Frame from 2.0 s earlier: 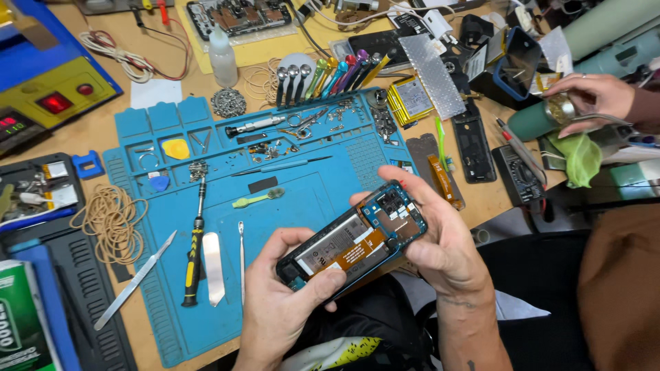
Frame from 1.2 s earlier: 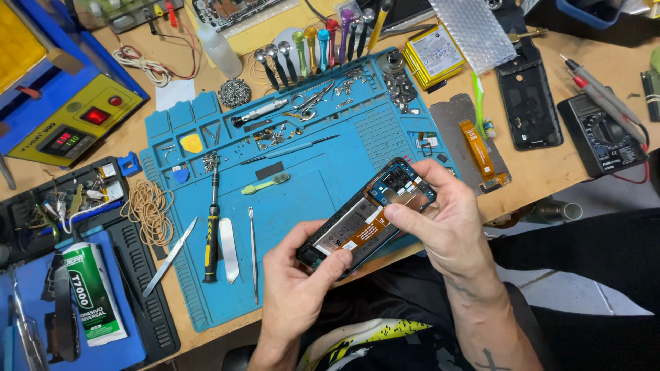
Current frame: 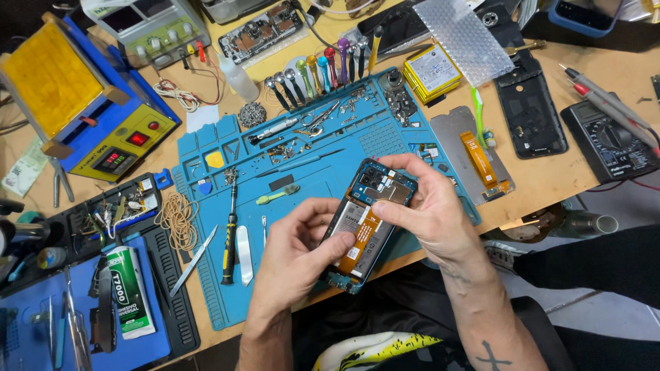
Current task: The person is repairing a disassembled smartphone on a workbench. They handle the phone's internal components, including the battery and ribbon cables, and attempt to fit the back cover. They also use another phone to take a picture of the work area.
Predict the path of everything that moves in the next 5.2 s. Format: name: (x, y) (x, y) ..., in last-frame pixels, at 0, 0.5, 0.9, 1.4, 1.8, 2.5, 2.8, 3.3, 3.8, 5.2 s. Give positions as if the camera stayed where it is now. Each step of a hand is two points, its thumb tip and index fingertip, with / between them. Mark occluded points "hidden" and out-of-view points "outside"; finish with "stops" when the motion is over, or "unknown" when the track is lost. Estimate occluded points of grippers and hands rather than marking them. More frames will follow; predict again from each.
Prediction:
opened smartphone with exposed battery: (367, 224) (357, 210) (357, 214) (364, 226) (372, 225) (368, 215) (362, 220) (362, 220) (372, 230) hidden
left hand: (355, 242)/(351, 216) (347, 225)/(342, 202) (313, 207)/(319, 204) (336, 219)/(332, 216) (360, 230)/(346, 219) (352, 222)/(345, 220) (343, 228)/(338, 227) (342, 227)/(340, 225) (275, 247)/(266, 244) outside
right hand: (374, 213)/(378, 172) (360, 222)/(365, 172) (363, 225)/(369, 174) (364, 246)/(378, 191) (368, 249)/(384, 209) (363, 248)/(383, 200) (361, 252)/(380, 205) (358, 252)/(378, 206) (375, 244)/(387, 181) unknown

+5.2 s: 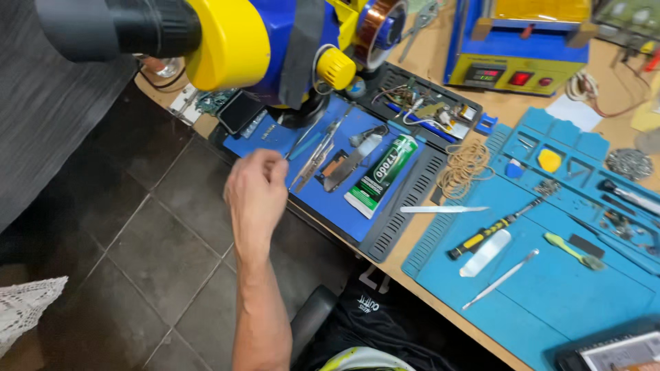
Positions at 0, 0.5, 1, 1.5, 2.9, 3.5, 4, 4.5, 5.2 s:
opened smartphone with exposed battery: hidden hidden (644, 351) (641, 346) (659, 363) (620, 338) (628, 351) outside outside
black phone back cover: (239, 112) (265, 146) (300, 192) (561, 323) (653, 311) (618, 296) (633, 290) (632, 273) (581, 222)
left hand: (281, 167)/(281, 166) (257, 110)/(250, 103) (275, 223)/(271, 228) (535, 295)/(536, 284) (624, 322)/(615, 345) (583, 330)/(580, 297) (593, 322)/(586, 291) (605, 296)/(599, 278) (560, 236)/(565, 224)

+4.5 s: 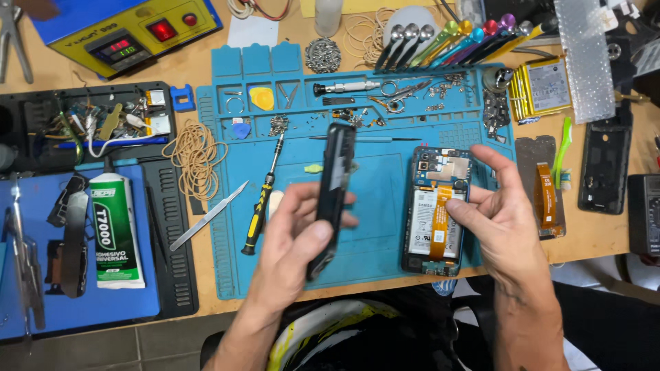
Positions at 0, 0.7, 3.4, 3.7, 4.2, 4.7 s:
opened smartphone with exposed battery: (436, 211) (446, 215) hidden (550, 266) (542, 264) (381, 225)
black phone back cover: (332, 198) (277, 173) (173, 239) (161, 260) (163, 251) (298, 222)
left hand: (328, 233)/(336, 200) (272, 199)/(289, 167) (187, 262)/(217, 256) (147, 314)/(184, 291) (159, 258)/(200, 258) (289, 254)/(306, 226)
right hand: (451, 208)/(473, 156) (464, 218)/(486, 164) unknown

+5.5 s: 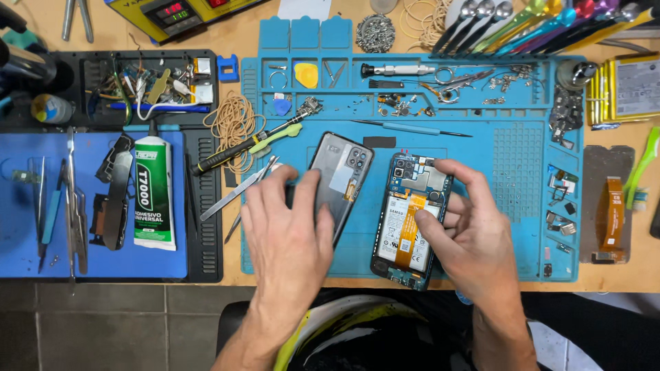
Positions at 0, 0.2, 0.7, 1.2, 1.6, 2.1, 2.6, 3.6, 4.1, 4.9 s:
opened smartphone with exposed battery: (411, 222) (403, 221) (389, 215) (386, 213) (382, 212) (376, 209) (376, 210) (373, 209) (376, 209) (378, 208)
black phone back cover: (332, 185) (331, 176) (330, 162) (327, 157) (324, 154) (324, 158) (326, 161) (323, 163) (326, 160) (328, 157)
left hand: (325, 215)/(316, 180) (344, 204)/(333, 189) (347, 190)/(342, 194) (351, 184)/(347, 190) (347, 179)/(346, 195) (344, 185)/(339, 202) (351, 193)/(346, 202) (362, 199)/(349, 210) (361, 197)/(351, 205) (366, 195)/(351, 206)
right hand: (420, 218)/(433, 176) (409, 216)/(402, 191) (397, 217)/(394, 176) (392, 212)/(391, 170) (390, 205)/(387, 164) (378, 204)/(379, 161) (382, 210)/(379, 166) (380, 215)/(371, 168) (381, 214)/(375, 166) (383, 216)/(376, 165)

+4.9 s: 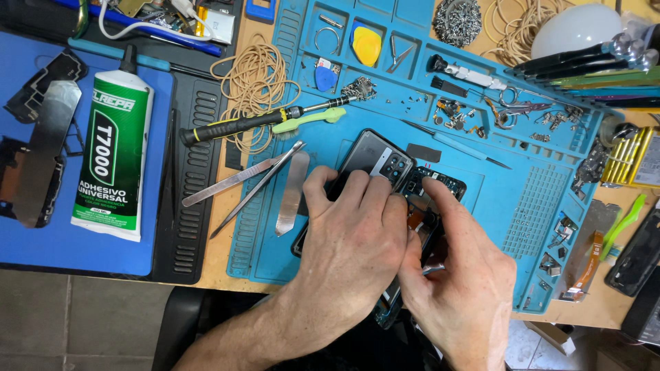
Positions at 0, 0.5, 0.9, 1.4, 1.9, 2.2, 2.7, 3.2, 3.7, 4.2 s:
left hand: (410, 221)/(391, 229) (404, 221)/(391, 229) (395, 219)/(386, 226) (405, 216)/(387, 226) (394, 213)/(396, 218) (401, 221)/(401, 223) (410, 225)/(389, 227) (406, 230)/(388, 228) (385, 220)/(384, 231) (386, 217)/(386, 228)
right hand: (422, 247)/(427, 188) (423, 245)/(429, 189) (419, 241)/(431, 190) (422, 239)/(431, 188) (414, 245)/(430, 184) (413, 247)/(431, 182) (419, 246)/(431, 189) (417, 257)/(439, 191) (407, 265)/(486, 186) (396, 265)/(451, 182)

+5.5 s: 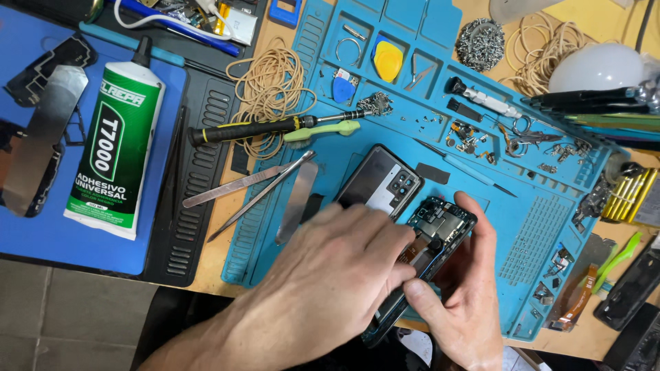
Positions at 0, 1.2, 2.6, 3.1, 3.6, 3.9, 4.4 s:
opened smartphone with exposed battery: (421, 263) (373, 230) (427, 265) (436, 250) (436, 251) stops
black phone back cover: (375, 190) (362, 269) (468, 284) (479, 269) (468, 253) (463, 249) (465, 247)
left hand: (402, 265)/(402, 252) (350, 240)/(364, 205) (407, 279)/(420, 247) (420, 269)/(423, 229) (416, 278)/(408, 220) (423, 282)/(411, 218) (424, 287)/(407, 224)
right hand: (413, 288)/(459, 201) (372, 247)/(395, 264) (477, 232)/(478, 246) (490, 218)/(491, 232) (478, 218)/(482, 222) (474, 216)/(478, 218) (476, 214)/(478, 217)

